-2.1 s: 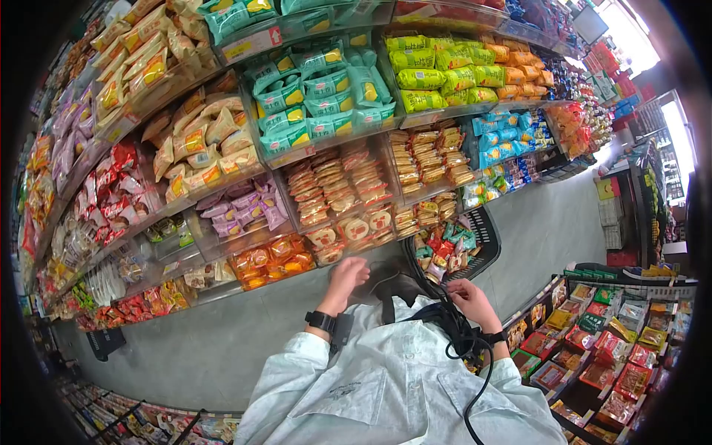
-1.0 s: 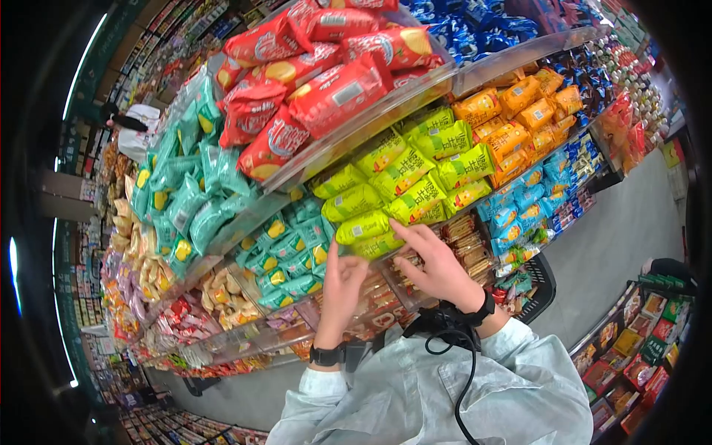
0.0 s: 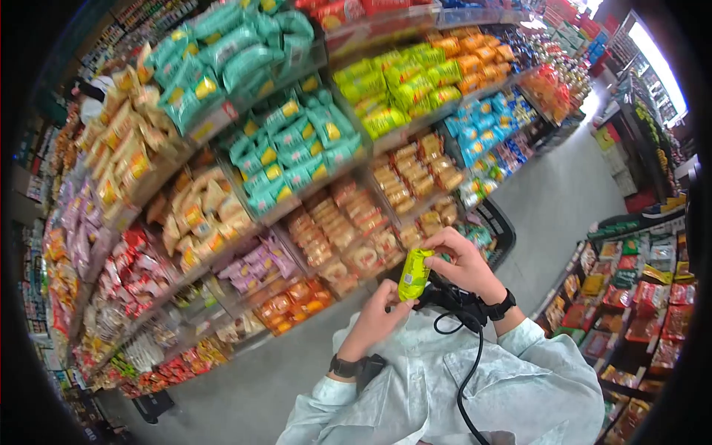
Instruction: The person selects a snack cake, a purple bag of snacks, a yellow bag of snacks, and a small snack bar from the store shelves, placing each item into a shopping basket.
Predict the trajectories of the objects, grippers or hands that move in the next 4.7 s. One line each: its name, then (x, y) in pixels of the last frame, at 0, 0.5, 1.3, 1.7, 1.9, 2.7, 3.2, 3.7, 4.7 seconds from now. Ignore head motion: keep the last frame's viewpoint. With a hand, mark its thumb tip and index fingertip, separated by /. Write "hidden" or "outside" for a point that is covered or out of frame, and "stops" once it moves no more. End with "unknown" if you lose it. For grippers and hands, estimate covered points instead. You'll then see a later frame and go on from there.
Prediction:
lime-green snack packet: (414, 274) (446, 325) (490, 245) stops
lime-green snack packet: (413, 90) (413, 90) (413, 90) (413, 90) (413, 90) (413, 90) (413, 90) (408, 118) (434, 300)
left hand: (410, 302)/(406, 296) (424, 332)/(428, 339) (549, 353)/(546, 343) (529, 350)/(525, 341) (504, 351)/(503, 340) (416, 320)/(415, 318) (415, 181)/(402, 167) (431, 122)/(397, 105) (413, 339)/(399, 311)
right hand: (429, 263)/(426, 250) (466, 333)/(465, 308) (554, 328)/(553, 317) (532, 336)/(526, 325) (505, 343)/(500, 331) (421, 304)/(414, 291) (436, 115)/(437, 95) (435, 109)/(438, 84) (438, 331)/(443, 306)

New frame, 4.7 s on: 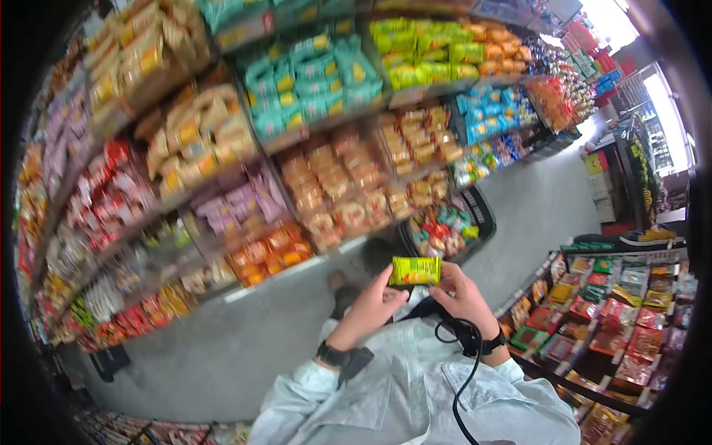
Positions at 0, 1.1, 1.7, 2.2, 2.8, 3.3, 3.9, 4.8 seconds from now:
lime-green snack packet: (415, 270) (417, 233) stops
lime-green snack packet: (409, 76) (409, 76) (409, 76) (409, 76) (409, 76) (409, 76) (425, 90) (421, 307)
left hand: (406, 296)/(391, 267) (523, 355)/(521, 344) (508, 346)/(503, 336) (442, 317)/(437, 286) (404, 238)/(383, 219) (421, 107)/(386, 79) (426, 125)/(401, 85) (403, 318)/(398, 304)
right hand: (433, 289)/(440, 264) (532, 337)/(533, 326) (513, 329)/(511, 317) (456, 319)/(451, 301) (433, 191)/(425, 178) (439, 89)/(434, 72) (443, 100)/(442, 81) (451, 290)/(452, 294)

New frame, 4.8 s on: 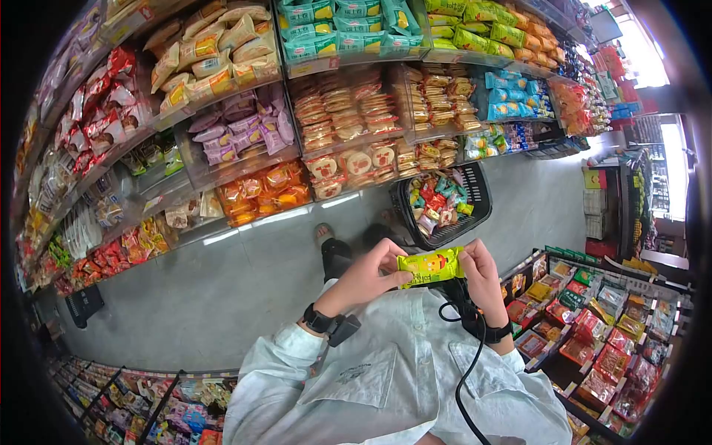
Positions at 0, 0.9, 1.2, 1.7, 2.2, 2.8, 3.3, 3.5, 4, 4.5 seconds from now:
lime-green snack packet: (429, 266) (457, 218) stops
lime-green snack packet: (446, 7) (446, 7) (446, 7) (446, 7) (446, 7) (446, 7) (446, 7) (446, 7) (463, 41) (447, 171)
left hand: (409, 275)/(405, 260) (525, 317)/(526, 304) (520, 322)/(519, 310) (496, 311)/(498, 295) (429, 298)/(437, 278) (420, 210)/(410, 193) (453, 36)/(430, 11) (445, 21)/outside (455, 53)/(439, 36) (427, 193)/(419, 171)
right hand: (461, 254)/(461, 258) (532, 296)/(531, 286) (528, 297)/(526, 287) (505, 289)/(500, 284) (440, 288)/(437, 274) (445, 185)/(435, 173) (473, 37)/(471, 16) (468, 28)/(468, 7) (484, 52)/(486, 49) (470, 176)/(471, 155)

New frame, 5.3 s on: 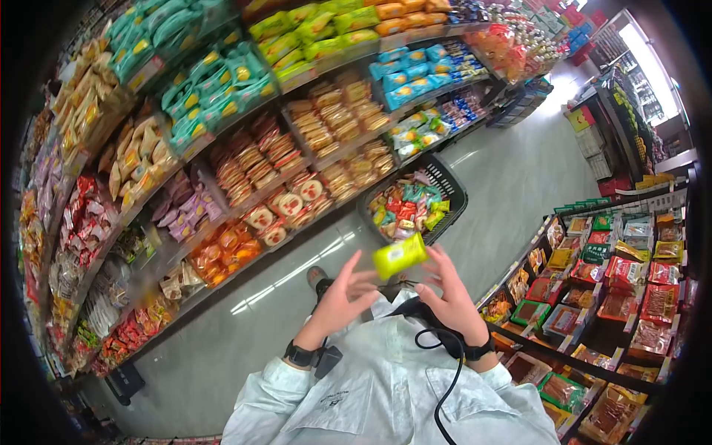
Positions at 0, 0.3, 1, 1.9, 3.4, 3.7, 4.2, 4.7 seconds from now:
lime-green snack packet: (399, 256) (405, 183) stops
lime-green snack packet: (316, 22) (316, 22) (316, 22) (316, 22) (312, 66) (313, 84) (334, 203) (384, 275)
left hand: (374, 294)/(361, 255) (470, 302)/(468, 274) (476, 319)/(470, 303) (305, 315)/(305, 302) (316, 43)/(296, 27) (316, 55)/(293, 46) (280, 170)/(284, 163) (326, 272)/(326, 280)
right hand: (420, 285)/(427, 250) (502, 284)/(503, 269) (491, 290)/(489, 275) (355, 299)/(352, 282) (321, 38)/(320, 18) (318, 44)/(317, 30) (321, 158)/(311, 136) (366, 273)/(376, 260)

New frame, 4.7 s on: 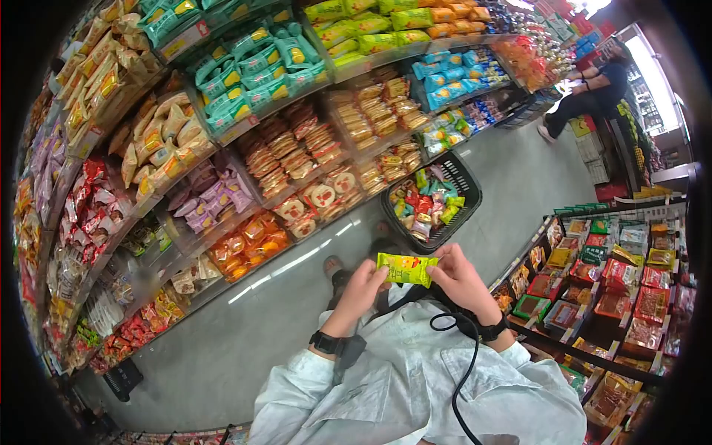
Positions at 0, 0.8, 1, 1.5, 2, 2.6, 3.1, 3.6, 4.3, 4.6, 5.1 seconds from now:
lime-green snack packet: (407, 268) (433, 226) stops
lime-green snack packet: (412, 19) (412, 19) (412, 19) (412, 19) (412, 19) (412, 19) (412, 19) (411, 19) (365, 120) (359, 208) (403, 249)
left hand: (384, 267)/(382, 275) (520, 311)/(514, 305) (519, 316)/(513, 309) (503, 313)/(497, 293) (374, 326)/(371, 312) (366, 295)/(362, 281) (371, 141)/(361, 134) (386, 93)/(382, 88) (357, 144)/(348, 128) (341, 220)/(341, 212) (384, 253)/(381, 253)
right hand: (430, 268)/(437, 256) (533, 292)/(534, 280) (530, 294)/(529, 283) (505, 307)/(500, 293) (425, 324)/(419, 308) (382, 258)/(372, 240) (392, 71)/(388, 60) (430, 27)/(436, 24) (398, 117)/(399, 112) (385, 219)/(392, 213) (427, 272)/(433, 265)

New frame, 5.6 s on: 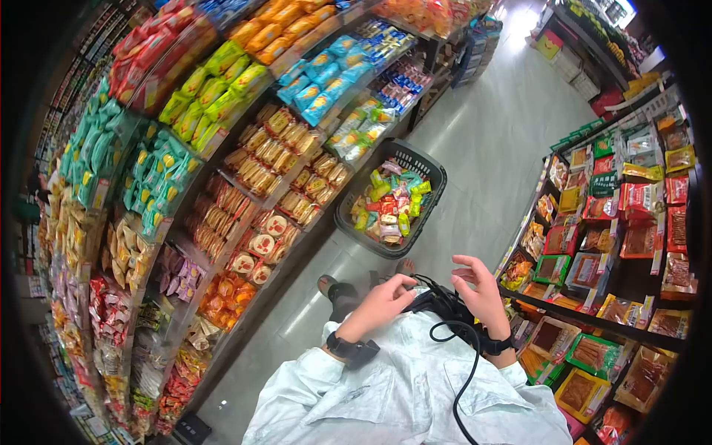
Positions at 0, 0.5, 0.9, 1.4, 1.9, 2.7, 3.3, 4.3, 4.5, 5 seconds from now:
lime-green snack packet: (222, 106) (222, 106) (222, 106) (222, 106) (222, 106) (221, 105) (203, 139) (301, 293) (341, 267) (428, 200)
left hand: (414, 295)/(414, 285) (447, 299)/(442, 289) (405, 305)/(402, 293) (293, 306)/(293, 295) (259, 248)/(261, 241) (218, 117)/(209, 124) (204, 157)/(192, 160) (310, 319)/(296, 283) (339, 288)/(317, 255) (390, 241)/(388, 232)
right hand: (454, 281)/(457, 259) (461, 265)/(458, 252) (412, 277)/(408, 264) (305, 286)/(301, 273) (261, 208)/(260, 198) (227, 117)/(235, 96) (209, 135)/(207, 115) (293, 301)/(289, 268) (350, 274)/(352, 241) (471, 239)/(469, 254)

